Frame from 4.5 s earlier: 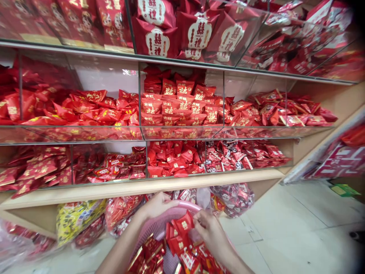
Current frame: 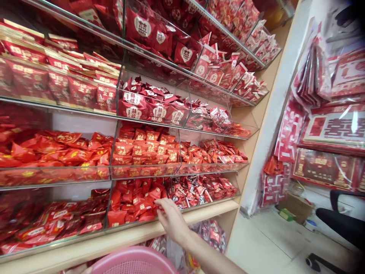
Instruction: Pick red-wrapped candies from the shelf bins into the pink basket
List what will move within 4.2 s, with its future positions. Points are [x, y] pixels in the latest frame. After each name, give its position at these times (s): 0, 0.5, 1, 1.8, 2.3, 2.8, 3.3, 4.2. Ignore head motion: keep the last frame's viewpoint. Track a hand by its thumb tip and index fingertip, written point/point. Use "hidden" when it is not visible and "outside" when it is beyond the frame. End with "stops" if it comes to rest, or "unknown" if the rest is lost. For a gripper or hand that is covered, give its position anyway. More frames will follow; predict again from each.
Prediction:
red-wrapped candy: hidden hidden hidden hidden hidden [134, 246] [129, 263] outside
right hand: [161, 212]/[153, 204] [162, 200]/[157, 200] [152, 196]/[154, 194] [163, 186]/[161, 187] [163, 219]/[161, 226] [151, 261]/[142, 261] outside unknown

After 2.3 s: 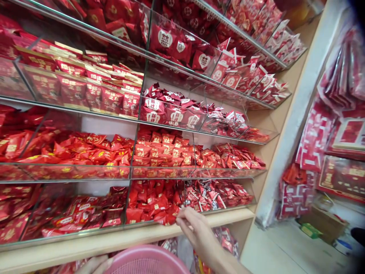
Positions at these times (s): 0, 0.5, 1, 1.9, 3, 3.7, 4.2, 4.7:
red-wrapped candy: hidden [152, 243] [147, 259] outside stops
red-wrapped candy: hidden hidden hidden hidden [158, 198] outside outside outside
right hand: [179, 220]/[178, 226] [168, 259]/[160, 258] [163, 273]/outside unknown

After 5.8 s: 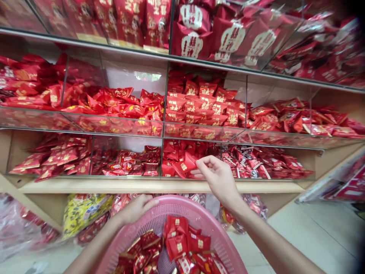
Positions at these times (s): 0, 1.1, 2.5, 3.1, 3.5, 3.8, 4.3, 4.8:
pink plastic basket: [171, 240] [167, 230] [171, 231] [171, 237] [170, 234] stops
red-wrapped candy: [188, 164] [162, 226] stops
red-wrapped candy: hidden hidden [179, 170] [189, 227] [174, 221] stops
right hand: [196, 163]/[197, 168] [168, 205]/[170, 210] [185, 160]/[186, 165] [181, 214]/[182, 220] [167, 209]/[166, 211] [176, 185]/[176, 187] [184, 160]/[182, 162] [192, 158]/[192, 161]

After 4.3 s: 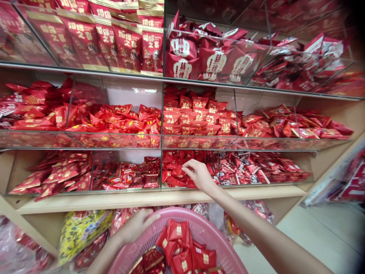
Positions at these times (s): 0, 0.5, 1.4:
pink plastic basket: [174, 247] [175, 248] [177, 258]
red-wrapped candy: hidden [186, 170] [197, 233]
right hand: [183, 169]/[182, 171] [191, 167]/[192, 169] [219, 247]/[206, 242]

